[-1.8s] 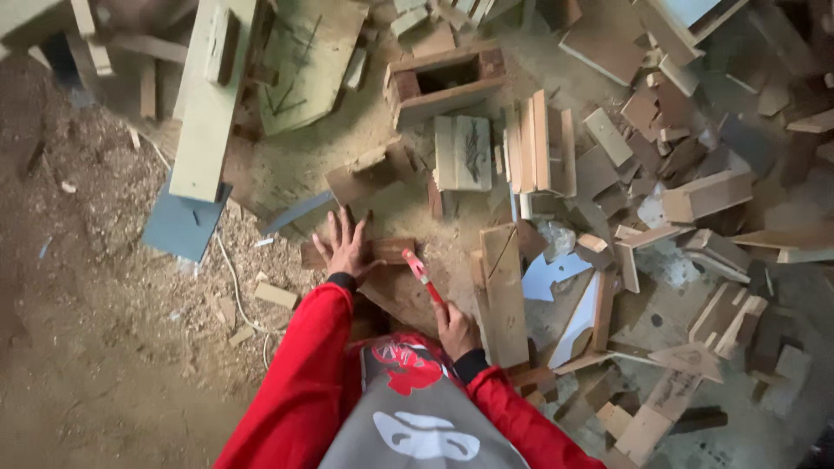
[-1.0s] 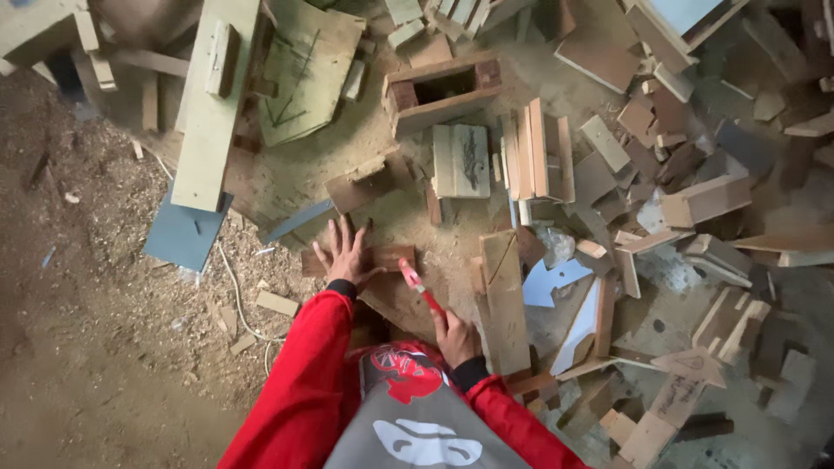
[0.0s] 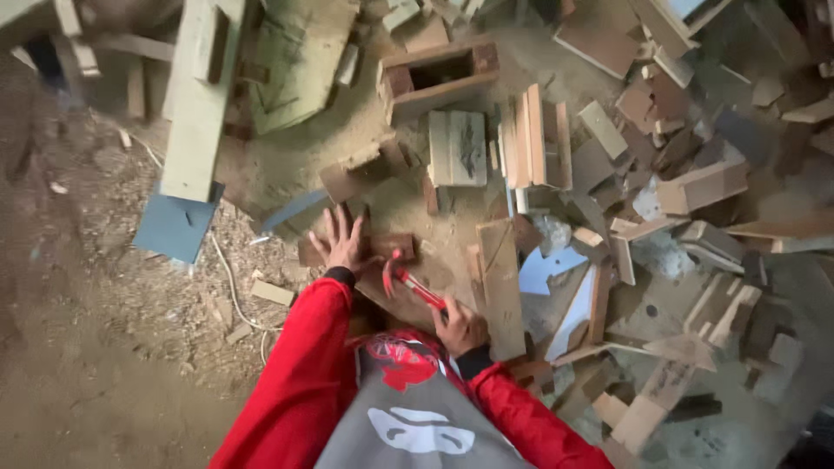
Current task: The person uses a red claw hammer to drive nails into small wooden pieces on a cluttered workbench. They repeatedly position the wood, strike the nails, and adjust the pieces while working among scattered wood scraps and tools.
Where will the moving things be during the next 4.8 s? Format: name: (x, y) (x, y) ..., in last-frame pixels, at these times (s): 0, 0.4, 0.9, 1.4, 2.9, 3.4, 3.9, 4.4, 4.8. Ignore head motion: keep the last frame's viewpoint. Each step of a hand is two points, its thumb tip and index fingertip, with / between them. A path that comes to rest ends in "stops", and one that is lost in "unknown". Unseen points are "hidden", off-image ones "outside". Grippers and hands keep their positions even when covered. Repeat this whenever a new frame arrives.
red claw hammer: (412, 283) (424, 273) (457, 269) (437, 281) (420, 273) (420, 281) (422, 278) (436, 278) (399, 250)
narrow reddish-brown wooden plank: (357, 249) (356, 251) (355, 253) (356, 252) (356, 250) (356, 251) (350, 259) (350, 265) (300, 214)
left hand: (382, 265)/(362, 216) (382, 266)/(362, 216) (382, 264)/(363, 211) (383, 266)/(361, 217) (382, 264)/(363, 213) (385, 264)/(363, 213) (360, 266)/(369, 239) (367, 266)/(355, 236) (325, 227)/(309, 194)
right hand: (431, 312)/(444, 310) (438, 302)/(437, 305) (466, 290)/(450, 312) (447, 301)/(447, 293) (427, 302)/(432, 309) (433, 309)/(438, 310) (439, 307)/(441, 314) (450, 307)/(449, 313) (413, 280)/(418, 289)

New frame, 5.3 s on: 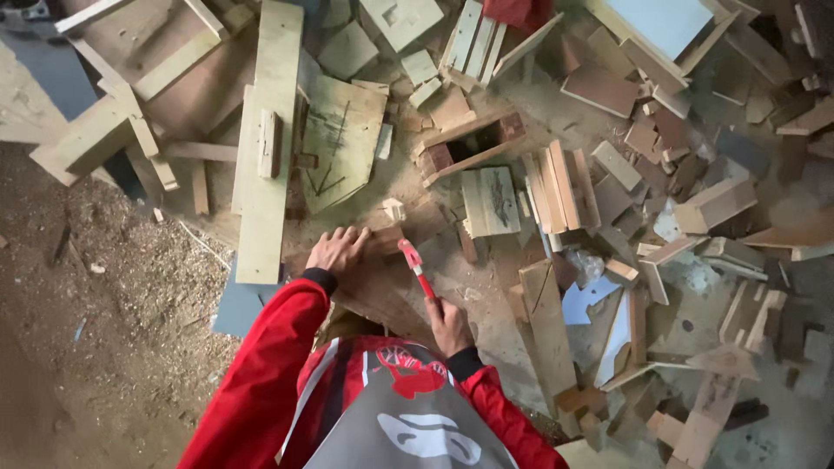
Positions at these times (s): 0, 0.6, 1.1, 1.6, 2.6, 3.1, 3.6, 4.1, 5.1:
left hand: (355, 251)/(364, 230) (377, 263)/(367, 237) (366, 252)/(370, 233) (364, 249)/(367, 234) (369, 252)/(368, 233) (377, 258)/(369, 235) (361, 248)/(369, 232) (384, 261)/(368, 232) (366, 252)/(366, 233)

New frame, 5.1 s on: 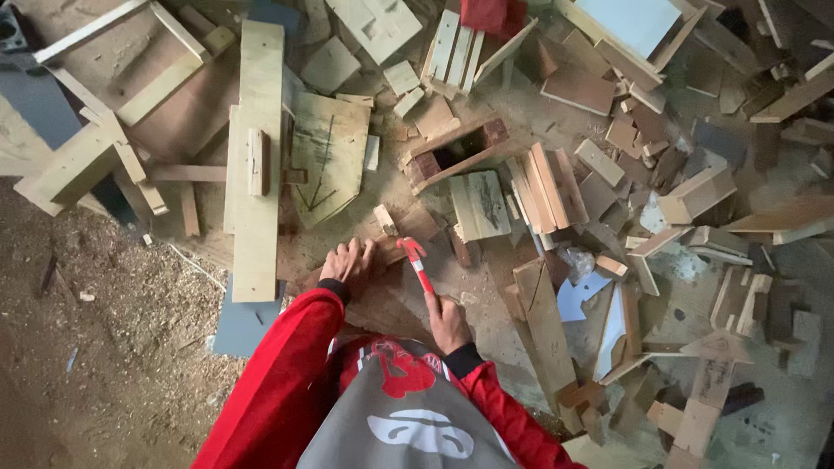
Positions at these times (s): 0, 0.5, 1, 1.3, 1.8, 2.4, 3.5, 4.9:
red claw hammer: (418, 267) (425, 268) (423, 271) (441, 271) (473, 283) (432, 319) (442, 372) (499, 391)
narrow reddish-brown wooden plank: (353, 264) (354, 264) (355, 267) (361, 268) (387, 262) (383, 343) (357, 362) (452, 389)
left hand: (365, 264)/(365, 245) (373, 263)/(366, 243) (363, 259)/(365, 240) (378, 271)/(367, 244) (396, 264)/(393, 230) (408, 311)/(409, 291) (376, 321)/(381, 308) (462, 388)/(446, 367)
right hand: (430, 294)/(433, 310) (435, 291)/(438, 309) (435, 291)/(438, 307) (452, 299)/(454, 306) (466, 310)/(467, 314) (456, 329)/(466, 323) (443, 363)/(457, 348) (521, 398)/(507, 401)

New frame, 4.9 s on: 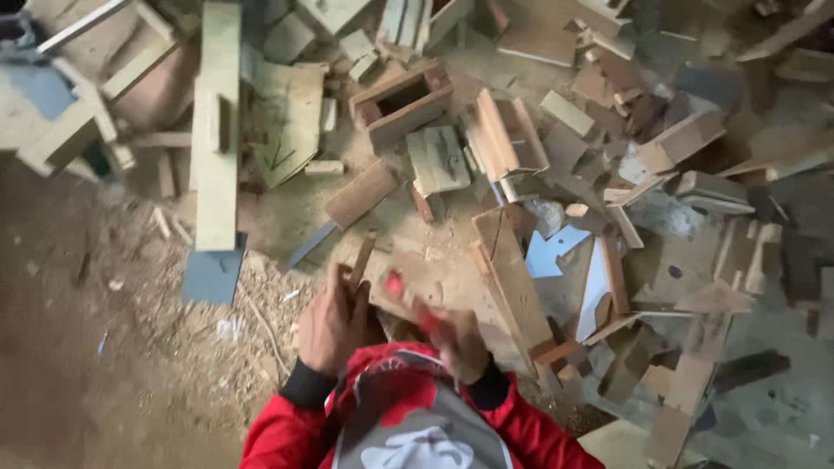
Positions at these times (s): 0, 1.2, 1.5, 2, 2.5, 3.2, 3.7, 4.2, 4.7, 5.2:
red claw hammer: (417, 307) (392, 251) (379, 248) (354, 235) (353, 235) (352, 247) (351, 244) (358, 246) (360, 246) (330, 254)
narrow reddish-brown wooden plank: (353, 287) (319, 272) (337, 267) (349, 256) (352, 257) (342, 255) stops
left hand: (363, 286)/(348, 266) (310, 262)/(317, 263) (327, 261)/(332, 265) (338, 252)/(342, 262) (342, 256)/(350, 271) (349, 253)/(307, 239) stops
right hand: (436, 312)/(427, 319) (381, 274)/(383, 282) (379, 265)/(386, 270) (359, 246)/(368, 251) (358, 246)/(365, 243) (359, 254)/(365, 248) (358, 253)/(361, 247) (374, 255)/(374, 253) (370, 252)/(374, 251) (343, 255)/(348, 255)

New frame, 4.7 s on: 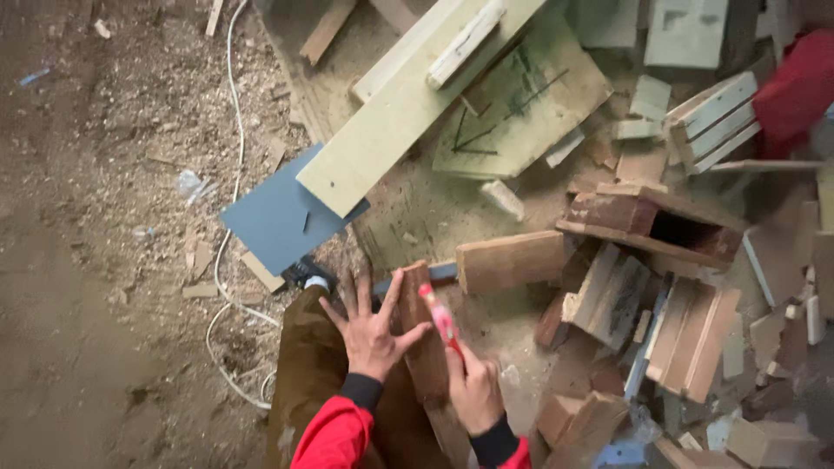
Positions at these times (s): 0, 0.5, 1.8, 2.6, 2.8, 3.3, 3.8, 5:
red claw hammer: (442, 323) (423, 338) (389, 346) (437, 326) (453, 337) (489, 320) (442, 306) (496, 308)
narrow reddish-brown wooden plank: (422, 330) (420, 328) (426, 324) (432, 327) (432, 324) (437, 323) (426, 316) (424, 308)
left hand: (431, 326)/(401, 270) (432, 322)/(402, 269) (438, 326)/(407, 271) (439, 326)/(410, 271) (440, 326)/(411, 269) (440, 308)/(413, 271) (403, 325)/(396, 310) (423, 319)/(413, 307)
right hand: (451, 350)/(451, 343) (441, 364)/(442, 361) (393, 367)/(400, 369) (446, 358)/(449, 348) (455, 368)/(450, 366) (487, 344)/(483, 372) (415, 336)/(449, 306) (477, 324)/(471, 342)

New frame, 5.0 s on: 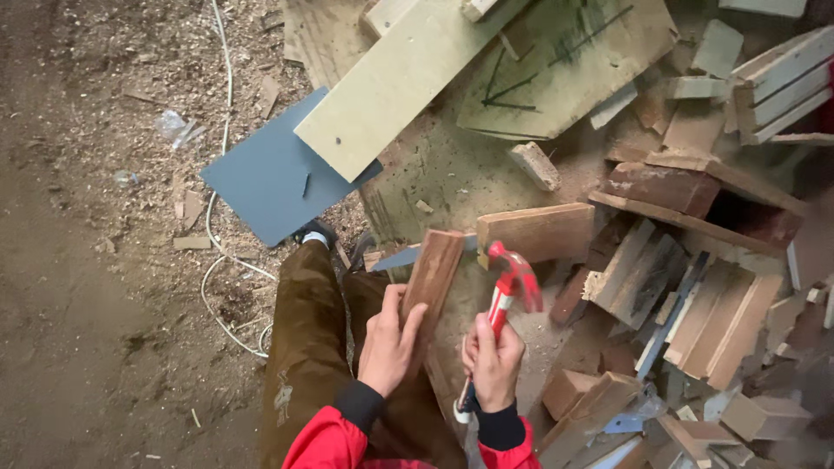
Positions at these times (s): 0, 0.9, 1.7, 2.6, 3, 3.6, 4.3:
red claw hammer: (503, 300) (458, 296) (475, 308) (476, 296) (474, 286) (516, 306) (485, 304)
narrow reddish-brown wooden plank: (422, 300) (404, 290) (406, 278) (407, 277) (402, 282) (408, 275) (404, 262)
left hand: (420, 311)/(409, 295) (406, 299)/(381, 299) (406, 295)/(381, 302) (406, 296)/(379, 304) (410, 296)/(377, 301) (409, 293)/(381, 303) (406, 285)/(379, 291)
right hand: (480, 317)/(473, 336) (450, 327)/(454, 324) (465, 342)/(459, 331) (468, 327)/(458, 343) (471, 325)/(465, 337) (482, 340)/(477, 334) (479, 342)/(467, 345)

